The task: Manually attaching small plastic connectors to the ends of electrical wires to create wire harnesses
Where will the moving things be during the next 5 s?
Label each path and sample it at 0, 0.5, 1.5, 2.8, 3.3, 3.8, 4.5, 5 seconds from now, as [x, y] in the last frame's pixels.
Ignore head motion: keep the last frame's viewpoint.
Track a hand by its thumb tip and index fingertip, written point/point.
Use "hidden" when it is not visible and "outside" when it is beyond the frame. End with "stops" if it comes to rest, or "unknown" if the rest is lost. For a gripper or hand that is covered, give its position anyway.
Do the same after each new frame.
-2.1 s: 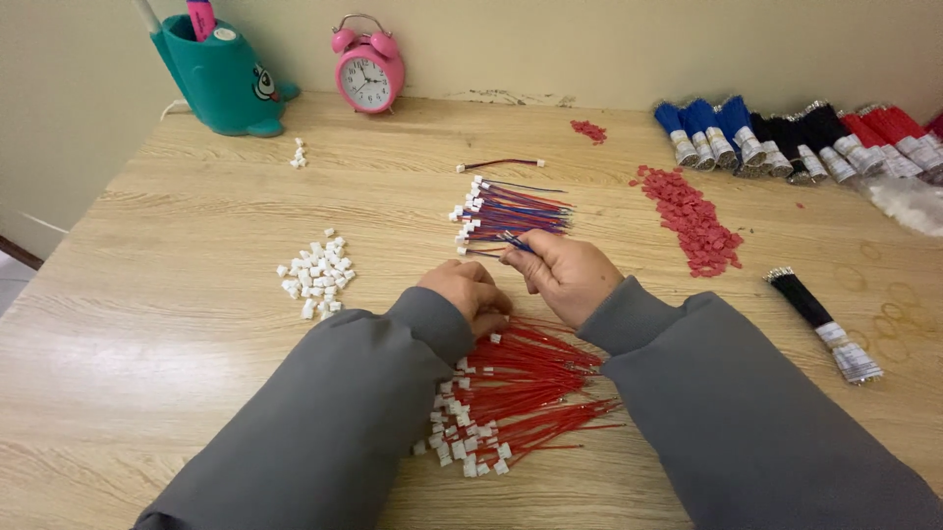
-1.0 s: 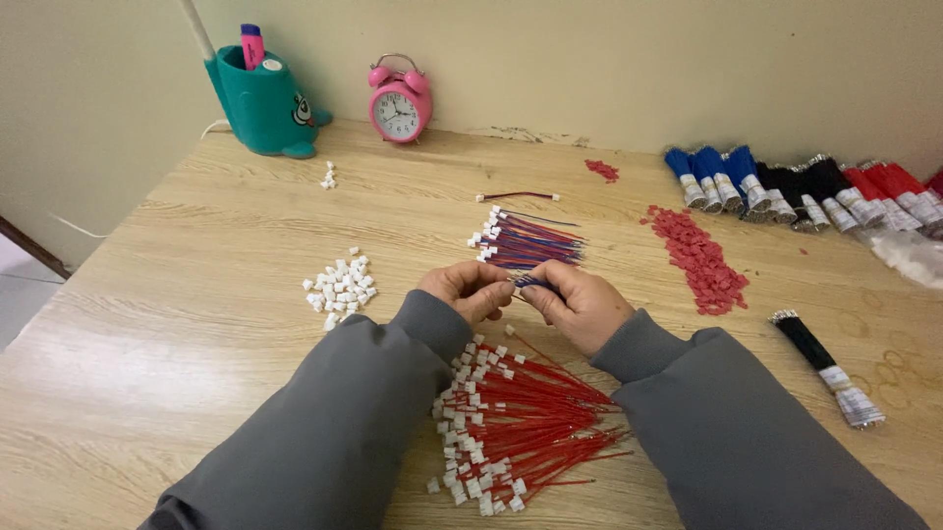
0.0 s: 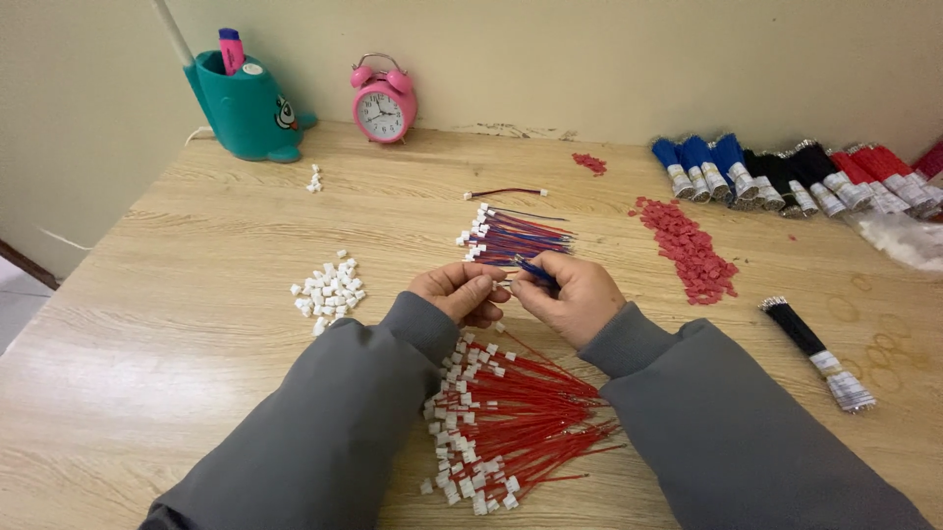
bunch of blue wires: [536, 272] [528, 274] [539, 247] [535, 275] [529, 279] [541, 251] [521, 276] [522, 285]
red wire with white connector: hidden hidden [528, 346] [506, 286] [506, 285] [497, 278] hidden hidden
red wire with white connector: hidden hidden hidden hidden hidden [508, 344] [513, 320] [500, 302]
left hand: [488, 279]/[499, 274] [491, 277]/[502, 275] [508, 330]/[511, 315] [490, 287]/[496, 276] [495, 286]/[500, 275] [468, 311]/[473, 293] [488, 309]/[493, 297] [492, 290]/[492, 281]
right hand: [517, 287]/[519, 282] [516, 288]/[522, 286] [534, 258]/[529, 265] [519, 292]/[524, 289] [512, 291]/[516, 287] [528, 253]/[519, 260] [509, 287]/[511, 293] [508, 297]/[509, 296]

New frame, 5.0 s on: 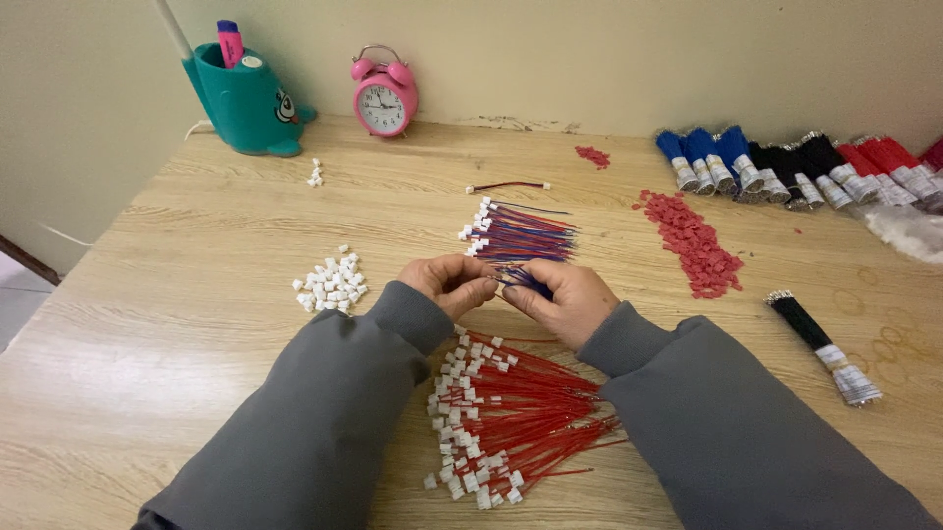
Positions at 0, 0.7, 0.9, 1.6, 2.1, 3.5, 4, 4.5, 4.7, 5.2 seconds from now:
red wire with white connector: hidden hidden hidden hidden hidden hidden hidden [516, 345] [517, 346] [504, 300]
left hand: [494, 284]/[494, 275] [484, 282]/[490, 269] [484, 282]/[490, 269] [487, 279]/[492, 268] [497, 282]/[501, 268] [479, 322]/[486, 308] [499, 349]/[499, 338] [497, 337]/[499, 316] [488, 339]/[490, 329] [485, 303]/[491, 288]

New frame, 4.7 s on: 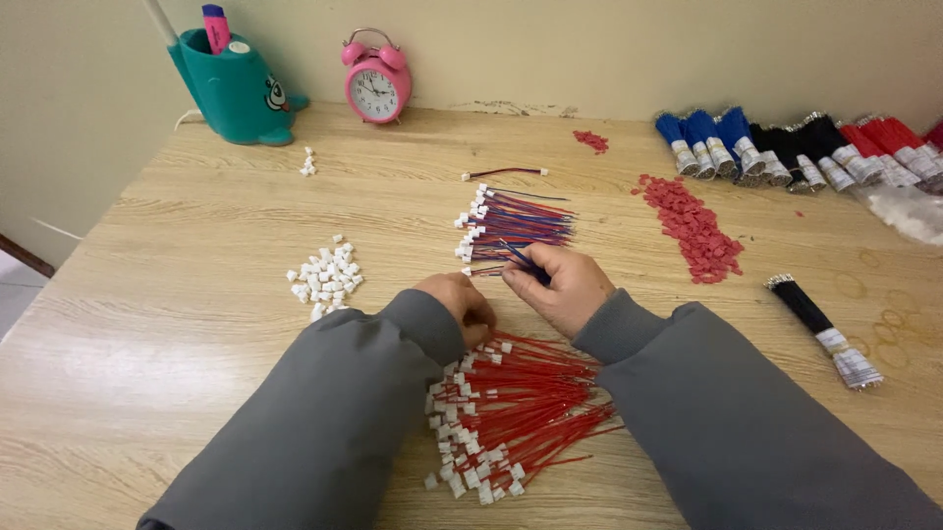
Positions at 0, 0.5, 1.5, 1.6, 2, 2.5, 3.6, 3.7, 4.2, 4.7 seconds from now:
bunch of blue wires: [528, 264] [531, 261] [532, 261] [533, 260] [535, 259] [532, 258] [524, 262] [522, 262] [547, 220] [513, 254]
red wire with white connector: [516, 337] [502, 290] [500, 276] stops
left hand: [486, 331]/[489, 320] [483, 294]/[489, 279] [483, 274]/[488, 261] [484, 275]/[489, 261] [484, 272]/[488, 259] [487, 275]/[489, 263] [488, 273]/[492, 261] [491, 274]/[494, 261] [471, 283]/[472, 241] [456, 330]/[464, 317]
right hand: [514, 277]/[514, 275] [515, 272]/[515, 270] [514, 279]/[517, 272] [518, 272]/[520, 272] [522, 268]/[523, 270] [517, 267]/[521, 272] [511, 272]/[517, 275] [511, 268]/[518, 271] [541, 229]/[528, 228] [509, 265]/[509, 275]

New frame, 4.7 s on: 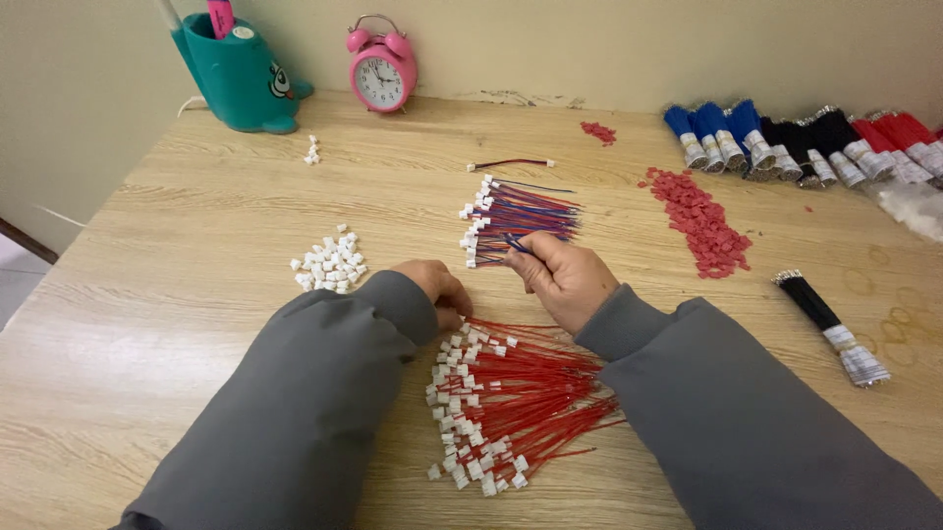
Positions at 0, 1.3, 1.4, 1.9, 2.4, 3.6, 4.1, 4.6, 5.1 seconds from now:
bunch of blue wires: [517, 246] [504, 264] [504, 265] [509, 256] [528, 252] [545, 243] [537, 247] stops
red wire with white connector: [502, 325] [492, 272] [493, 272] [498, 261] [501, 261] stops
left hand: [458, 322]/[466, 309] [481, 279]/[486, 264] [490, 278]/[487, 263] [491, 261]/[491, 260] [492, 265]/[490, 257] [489, 266]/[489, 248] [484, 256]/[489, 245] [485, 258]/[487, 244] [492, 260]/[491, 242]
right hand: [513, 257]/[512, 268] [509, 272]/[508, 278] [511, 272]/[506, 275] [509, 268]/[506, 270] [509, 263]/[513, 260] [526, 251]/[528, 243] [520, 263]/[521, 257] [518, 265]/[521, 259] [513, 270]/[517, 267]

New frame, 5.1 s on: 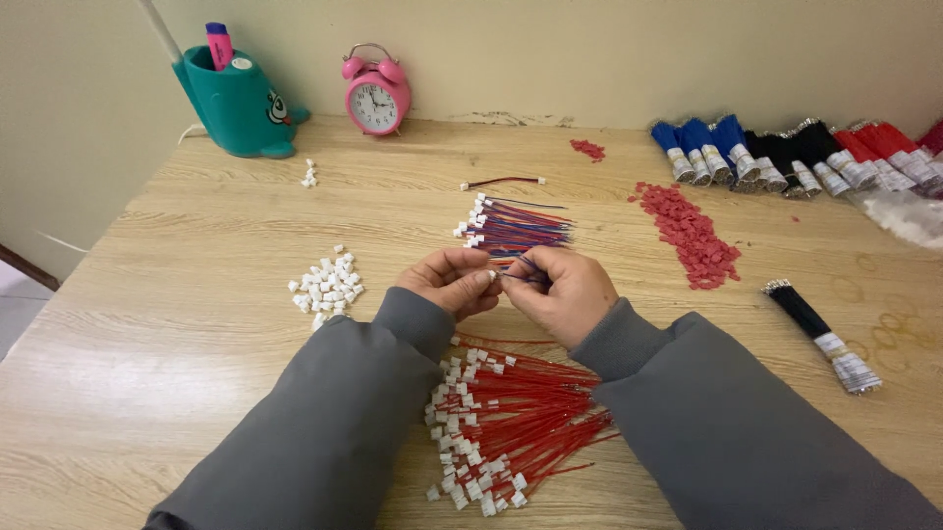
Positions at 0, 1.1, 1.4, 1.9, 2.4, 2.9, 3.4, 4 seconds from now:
bunch of blue wires: [529, 268] [506, 269] [498, 272] [507, 276] [521, 271] [524, 270] [522, 272] [525, 244]
red wire with white connector: [511, 340] [505, 340] [505, 310] [491, 287] [491, 285] [493, 284] stops
left hand: [486, 276]/[485, 259] [457, 332]/[464, 320] [471, 298]/[479, 289] [486, 290]/[486, 281] [476, 274]/[484, 272] [478, 275]/[486, 271] [484, 276]/[490, 272] [475, 296]/[480, 256]
right hand: [507, 285]/[511, 282] [502, 276]/[502, 285] [504, 286]/[502, 282] [499, 291]/[499, 284] [506, 289]/[509, 285] [509, 287]/[512, 287] [504, 286]/[510, 286] [518, 253]/[512, 256]

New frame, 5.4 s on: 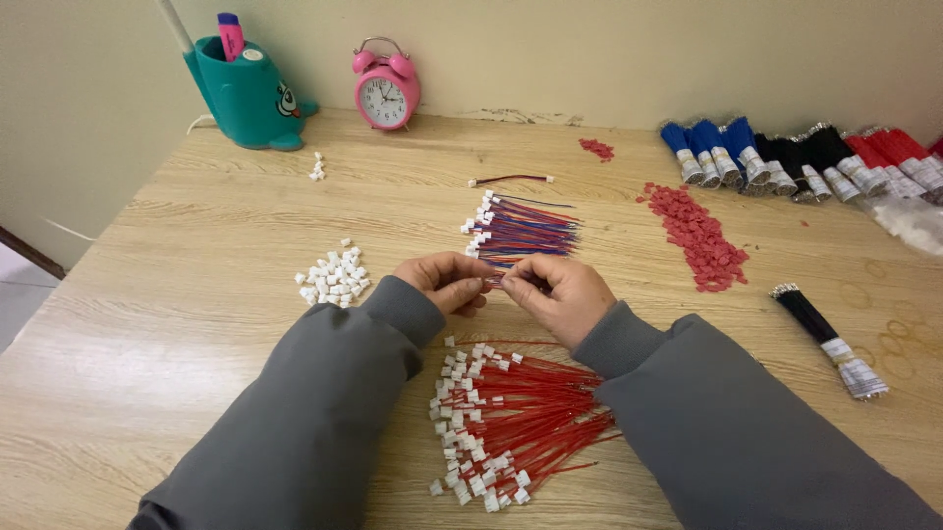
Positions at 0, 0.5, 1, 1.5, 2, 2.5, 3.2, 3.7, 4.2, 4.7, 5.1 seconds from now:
red wire with white connector: [505, 342] [505, 342] [505, 342] [505, 342] [505, 342] [497, 321] [491, 335] [490, 287] stops
left hand: [479, 284]/[487, 271] [483, 289]/[488, 276] [489, 292]/[494, 278] [469, 289]/[467, 230] [459, 339]/[462, 327] [457, 323]/[455, 309] [447, 318]/[444, 311] [471, 299]/[475, 289] [478, 285]/[476, 266] stops
right hand: [509, 284]/[509, 285] [506, 293]/[508, 292] [504, 292]/[508, 295] [526, 248]/[513, 245] [505, 289]/[499, 287] [509, 281]/[510, 281] [511, 287]/[509, 290] [506, 285]/[504, 282] [512, 288]/[512, 284] stops

